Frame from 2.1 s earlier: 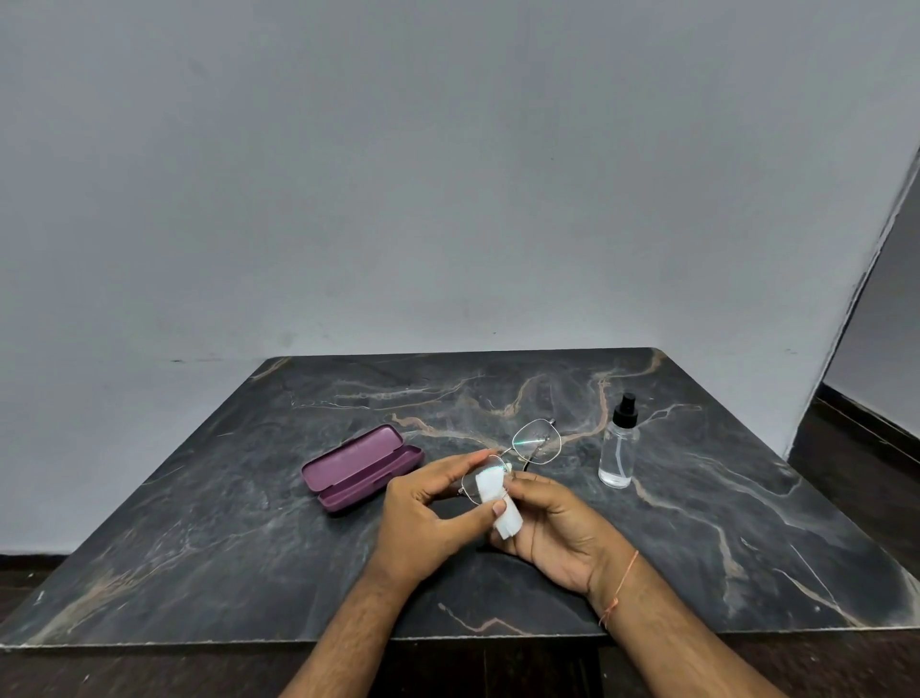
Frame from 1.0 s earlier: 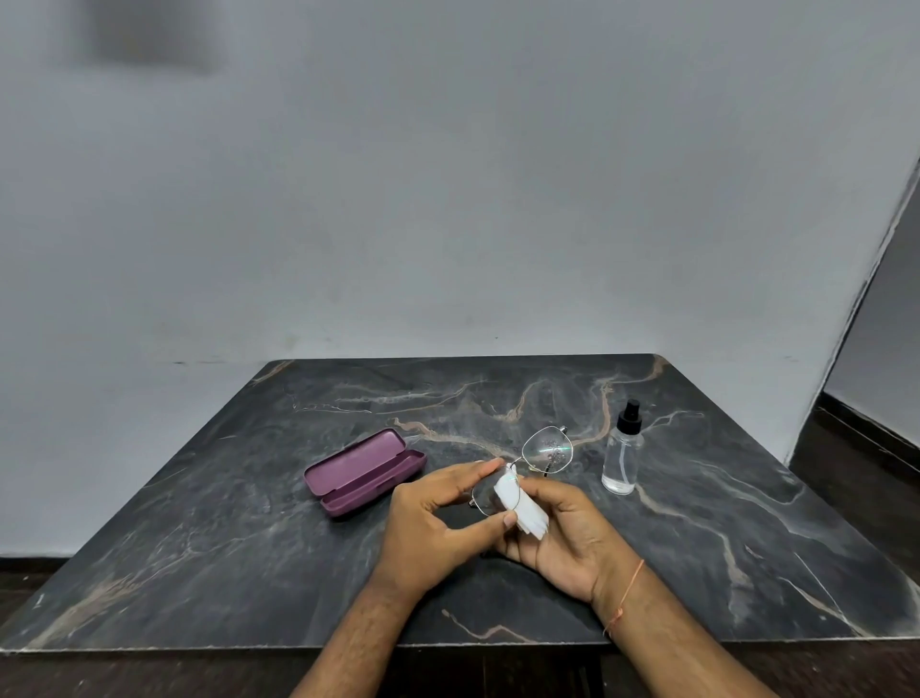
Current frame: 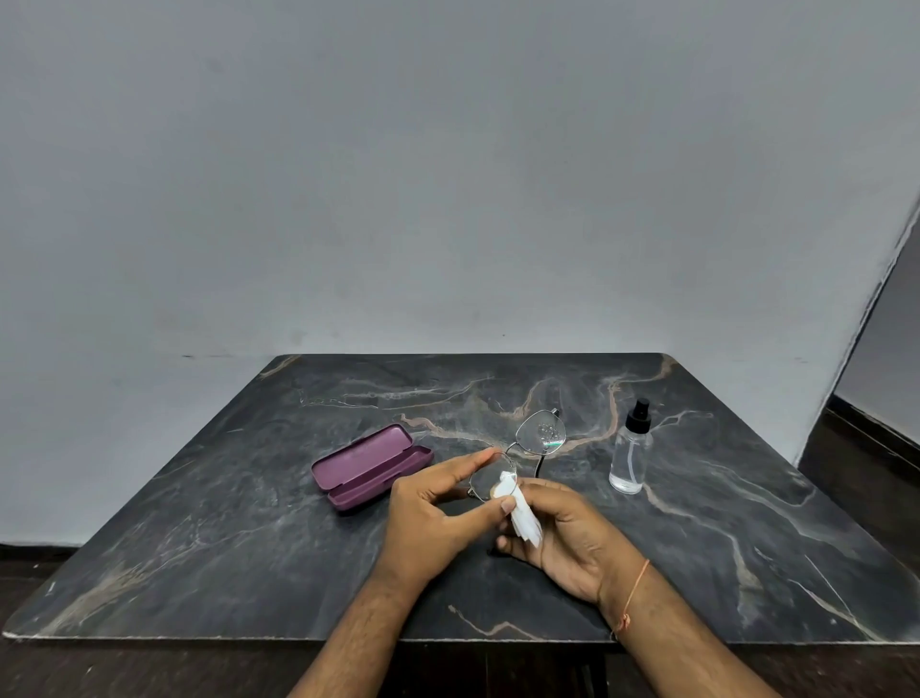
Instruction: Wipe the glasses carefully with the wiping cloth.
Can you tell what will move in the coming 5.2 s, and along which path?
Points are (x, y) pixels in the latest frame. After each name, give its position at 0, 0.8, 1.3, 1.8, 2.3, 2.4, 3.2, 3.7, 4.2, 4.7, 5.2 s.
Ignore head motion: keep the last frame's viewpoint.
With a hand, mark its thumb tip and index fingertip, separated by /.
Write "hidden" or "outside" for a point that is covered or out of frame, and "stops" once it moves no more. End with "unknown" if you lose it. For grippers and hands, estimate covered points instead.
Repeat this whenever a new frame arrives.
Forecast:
white wiping cloth: (517, 507) (505, 498) (495, 506) (499, 495) (510, 491) (512, 494) (503, 510) (509, 493) (528, 492) (516, 473) (519, 474)
left hand: (505, 497)/(489, 442) (502, 493)/(485, 440) (505, 496)/(488, 443) (512, 504)/(497, 451) (508, 501)/(488, 447) (505, 498)/(485, 447) (508, 508)/(492, 453) (508, 504)/(489, 452) (497, 493)/(472, 445) (510, 507)/(492, 457) (512, 511)/(500, 465)
right hand: (501, 496)/(493, 496) (506, 490)/(488, 478) (494, 508)/(478, 494) (497, 489)/(482, 487) (506, 487)/(488, 472) (500, 492)/(486, 475) (492, 513)/(479, 503) (497, 497)/(492, 485) (532, 476)/(523, 474) (523, 490)/(519, 475) (524, 492)/(519, 474)

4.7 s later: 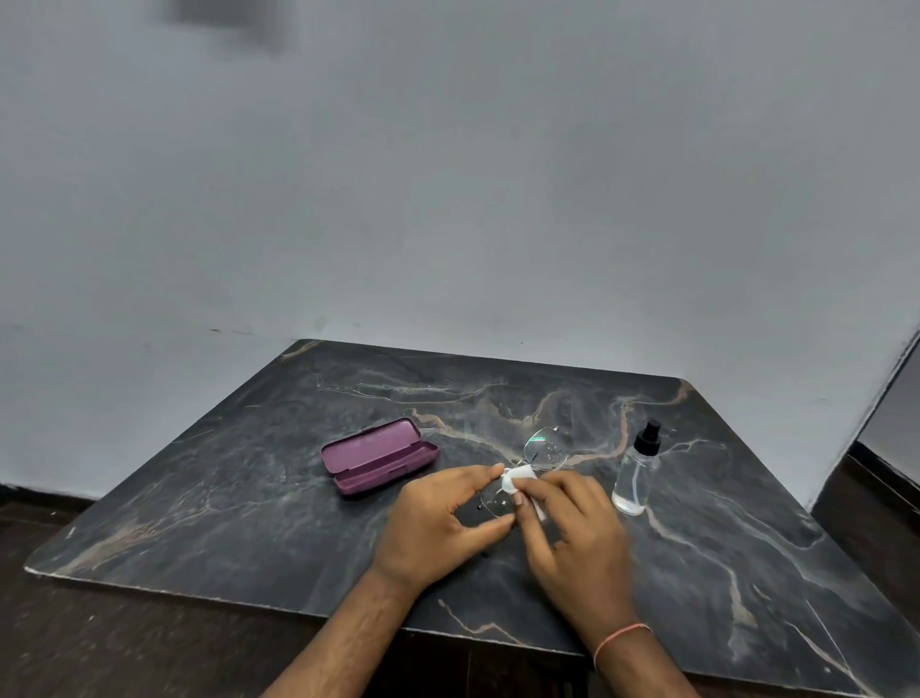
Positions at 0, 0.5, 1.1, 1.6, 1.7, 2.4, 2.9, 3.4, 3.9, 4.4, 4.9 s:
thin metal-framed eyeglasses: (519, 462) (521, 467) (516, 472) (515, 468) (515, 468) (516, 470) (507, 473) (504, 476) stops
white wiping cloth: (519, 479) (522, 481) (507, 501) (523, 488) (542, 474) (565, 477) (549, 493) (540, 500) (566, 476) (506, 489) (506, 488)
left hand: (510, 513)/(497, 461) (511, 516)/(504, 470) (500, 516)/(498, 468) (508, 512)/(493, 462) (511, 510)/(495, 461) (509, 512)/(505, 464) (496, 503)/(494, 456) (491, 483)/(490, 459) (483, 475)/(486, 460) (488, 488)/(496, 475) (491, 491)/(493, 485)
right hand: (524, 497)/(522, 481) (525, 499)/(522, 481) (513, 510)/(505, 497) (532, 495)/(527, 485) (558, 478)/(555, 466) (580, 468)/(577, 462) (562, 480)/(555, 482) (550, 483)/(541, 487) (588, 471)/(587, 473) (522, 493)/(525, 484) (513, 500)/(511, 484)

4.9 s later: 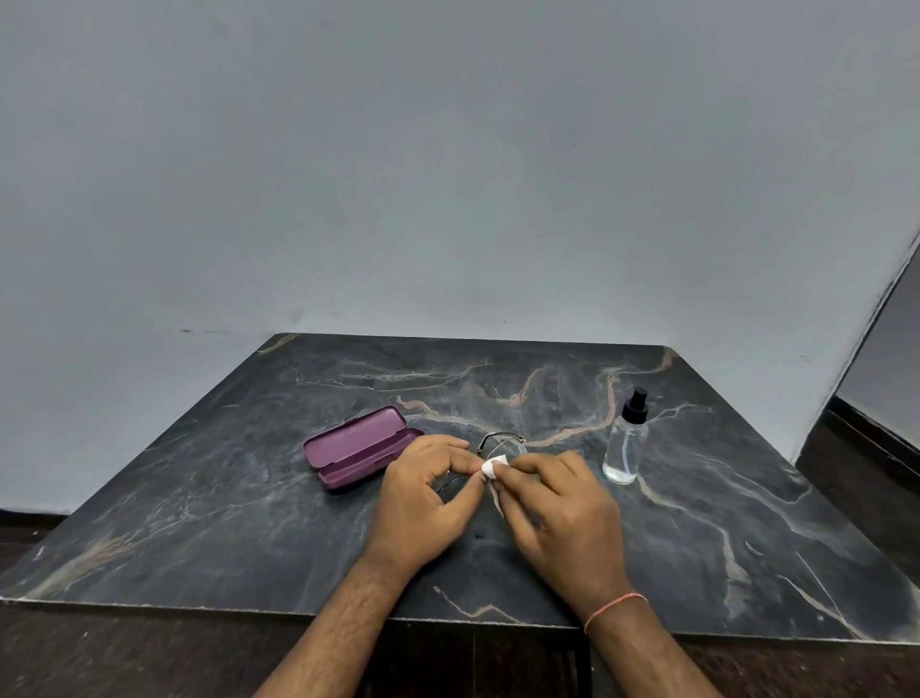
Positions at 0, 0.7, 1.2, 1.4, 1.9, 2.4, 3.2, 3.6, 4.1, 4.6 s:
white wiping cloth: (494, 468) (517, 463) (497, 476) (516, 464) (517, 464) (499, 468) (516, 471) (517, 471) (513, 467) (510, 459)
right hand: (503, 479)/(500, 463) (522, 466)/(525, 457) (501, 485)/(502, 480) (522, 467)/(525, 462) (523, 462)/(526, 455) (505, 476)/(505, 464) (516, 470)/(505, 459) (515, 473)/(498, 468) (516, 469)/(494, 457) (511, 479)/(499, 455)

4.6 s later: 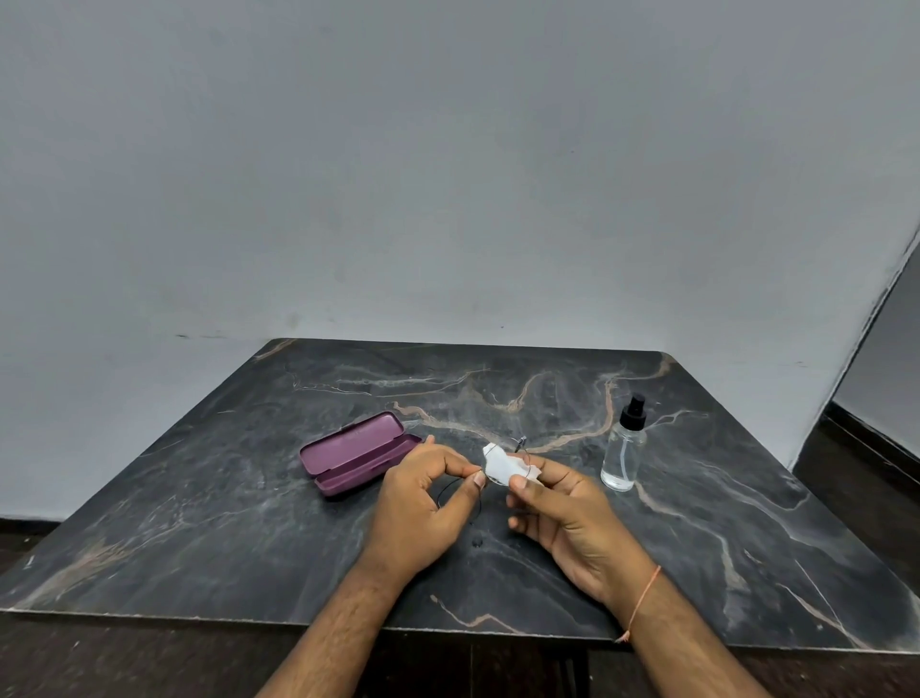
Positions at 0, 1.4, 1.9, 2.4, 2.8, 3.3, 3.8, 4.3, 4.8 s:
white wiping cloth: (507, 466) (536, 466) (507, 480) (523, 470) (518, 469) (537, 461) (528, 457) (503, 468) (512, 464)
right hand: (509, 486)/(497, 462) (512, 483)/(510, 464) (515, 476)/(492, 478) (517, 481)/(504, 460) (519, 482)/(503, 462) (524, 483)/(529, 446) (525, 467)/(518, 446) (522, 475)/(498, 462) (528, 465)/(508, 454)

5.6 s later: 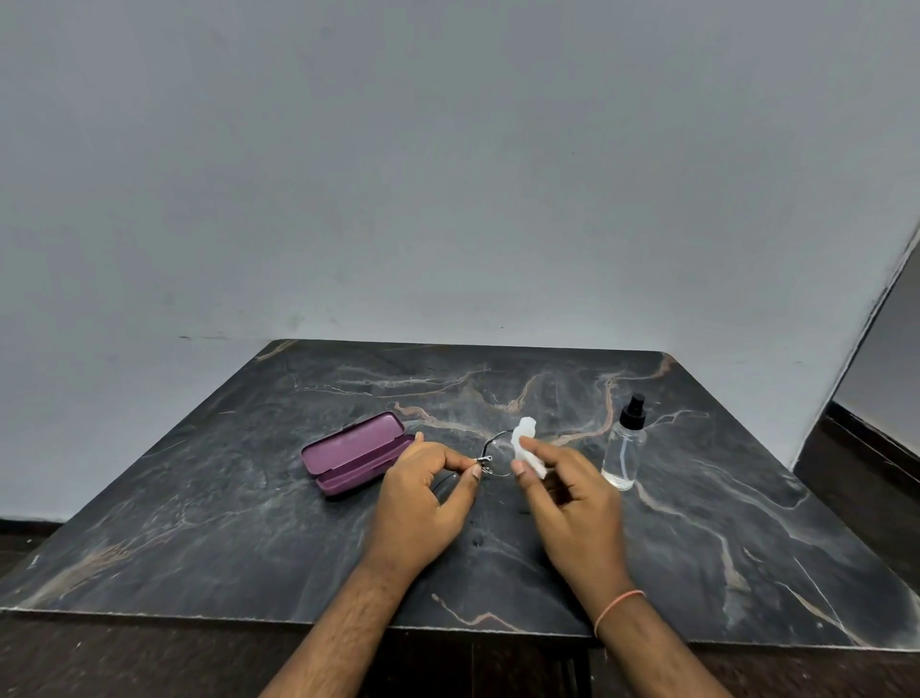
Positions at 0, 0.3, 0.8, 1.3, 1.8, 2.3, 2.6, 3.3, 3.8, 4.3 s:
white wiping cloth: (526, 445) (495, 465) (503, 462) (502, 475) (507, 474) (502, 466) (475, 487) (465, 492) (459, 490) (462, 506)
left hand: (472, 470)/(470, 473) (476, 474)/(476, 473) (479, 479)/(477, 482) (475, 475)/(473, 476) (474, 472)/(473, 473) (471, 471)/(475, 470) (462, 468)/(468, 464) (461, 470)/(470, 466) (457, 465)/(464, 463) (455, 461)/(461, 460)
right hand: (521, 466)/(522, 441) (508, 489)/(494, 463) (515, 488)/(501, 458) (507, 492)/(501, 477) (507, 494)/(500, 480) (508, 491)/(501, 467) (489, 511)/(483, 493) (474, 502)/(467, 484) (463, 512)/(453, 489) (466, 529)/(461, 515)

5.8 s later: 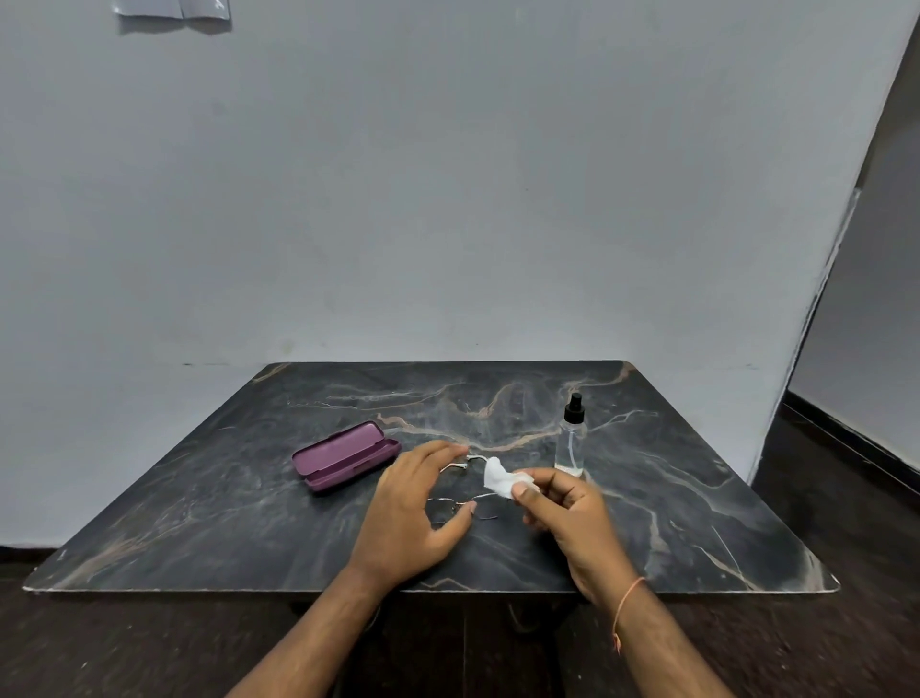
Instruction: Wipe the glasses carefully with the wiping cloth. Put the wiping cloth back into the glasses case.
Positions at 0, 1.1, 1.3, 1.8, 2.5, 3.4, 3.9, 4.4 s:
white wiping cloth: (505, 479) (474, 485) (467, 473) (467, 508) (480, 487) (465, 485) (434, 469) (365, 470)
left hand: (473, 505)/(467, 449) (453, 478)/(466, 464) (449, 474)/(460, 461) (463, 505)/(476, 481) (454, 485)/(464, 475) (481, 481)/(504, 511) (415, 501)/(427, 482) (347, 495)/(357, 474)
right hand: (516, 488)/(514, 477) (485, 511)/(490, 508) (478, 514)/(484, 488) (480, 513)/(478, 498) (498, 501)/(501, 496) (491, 490)/(493, 487) (470, 472)/(451, 465) (394, 455)/(395, 443)

